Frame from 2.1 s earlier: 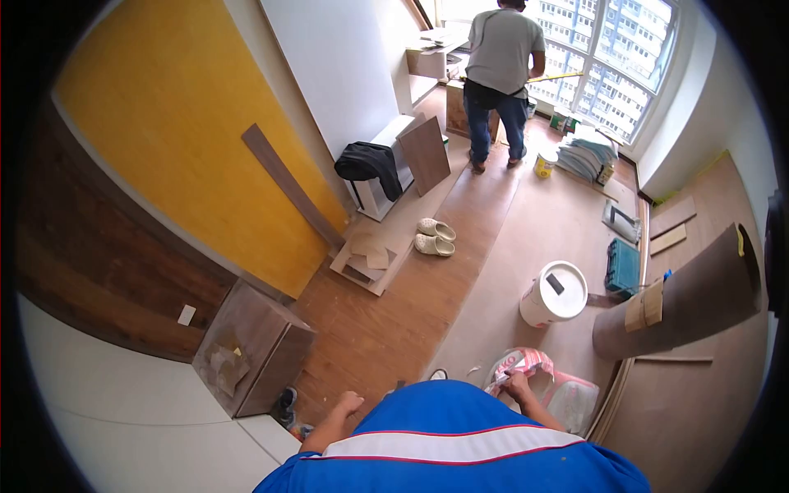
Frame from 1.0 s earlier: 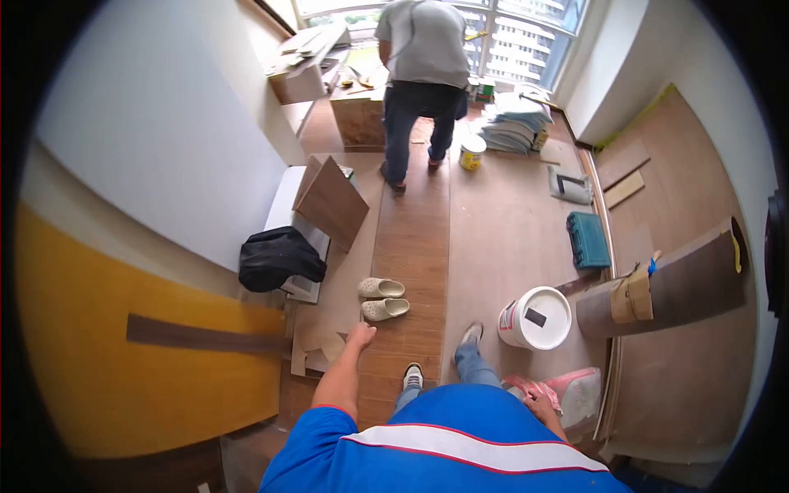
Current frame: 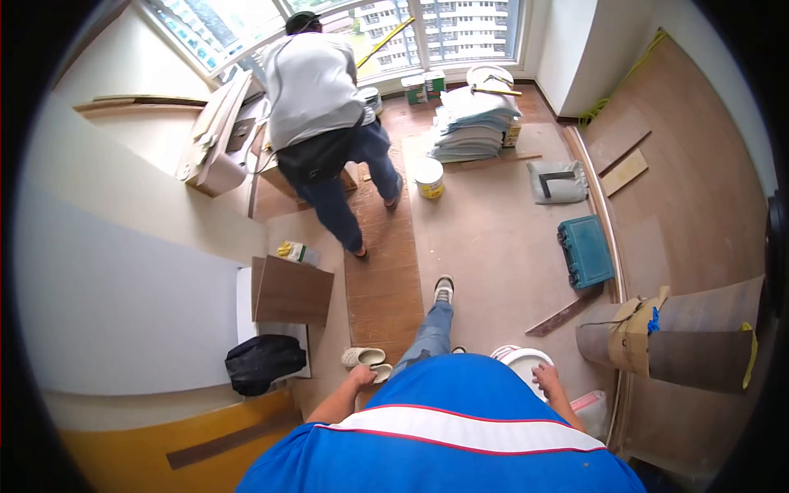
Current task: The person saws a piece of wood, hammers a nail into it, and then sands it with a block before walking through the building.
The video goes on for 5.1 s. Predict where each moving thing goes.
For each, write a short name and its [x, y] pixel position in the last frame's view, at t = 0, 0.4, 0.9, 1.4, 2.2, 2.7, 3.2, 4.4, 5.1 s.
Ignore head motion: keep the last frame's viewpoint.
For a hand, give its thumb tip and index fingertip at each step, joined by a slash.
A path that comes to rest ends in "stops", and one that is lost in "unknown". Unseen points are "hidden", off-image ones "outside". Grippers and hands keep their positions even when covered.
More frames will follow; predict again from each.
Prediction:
left hand: [377, 373]/[370, 375] [396, 288]/[390, 293] [413, 225]/[410, 230] [404, 244]/[400, 255] [446, 196]/[447, 208] [461, 199]/[465, 209] [462, 203]/[464, 215] [463, 210]/[464, 222] [500, 261]/[503, 270]
right hand: [531, 371]/[535, 365] [540, 360]/[545, 357] [539, 272]/[544, 275] [539, 187]/[544, 189] [533, 147]/[527, 147] [479, 111]/[480, 115] [514, 127]/[511, 125] [512, 132]/[508, 133] [494, 139]/[492, 140]

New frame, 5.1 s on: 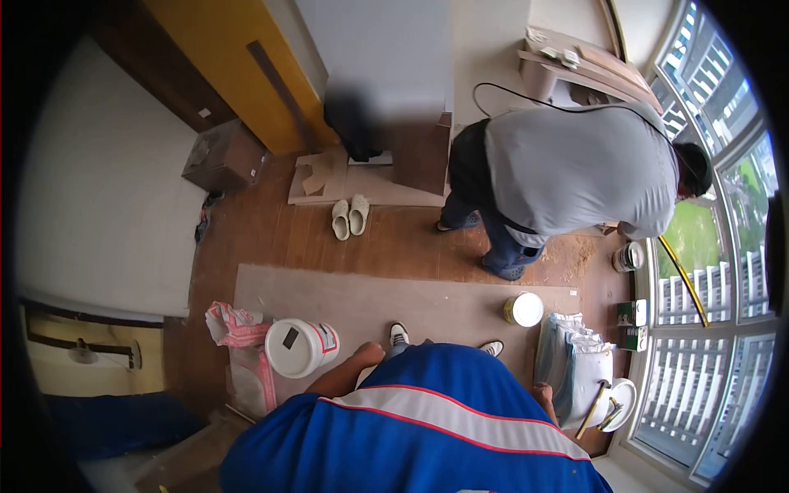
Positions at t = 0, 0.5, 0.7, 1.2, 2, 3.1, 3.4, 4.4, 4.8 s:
left hand: [382, 357]/[376, 358] [314, 354]/[313, 356] [318, 364]/[317, 366] [296, 346]/[298, 352] [250, 310]/[254, 316] [212, 275]/[217, 281] [190, 295]/[195, 299] [175, 306]/[178, 309] [166, 339]/[169, 339]
right hand: [525, 393]/[526, 391] [470, 353]/[465, 346] [447, 318]/[455, 313] [367, 227]/[375, 224] [288, 202]/[295, 201] [195, 188]/[196, 188] [185, 214]/[185, 212] [146, 293]/[147, 292] [135, 325]/[137, 323]

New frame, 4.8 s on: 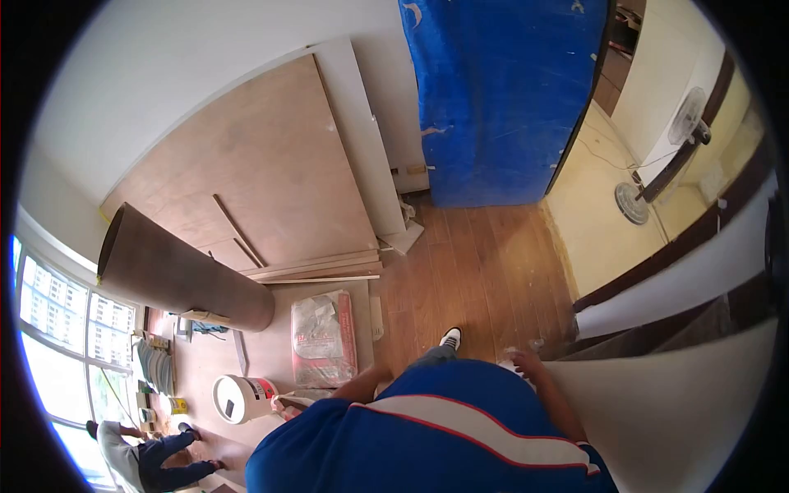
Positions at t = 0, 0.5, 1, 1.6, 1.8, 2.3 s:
left hand: [390, 376]/[387, 376] [439, 270]/[436, 273] [437, 273]/[435, 275] [506, 209]/[502, 210] [521, 186]/[517, 188] [579, 152]/[576, 153]
right hand: [511, 356]/[512, 361] [541, 349]/[544, 349] [562, 297]/[565, 298] [589, 265]/[590, 271] [594, 279]/[593, 288] [624, 214]/[622, 221]

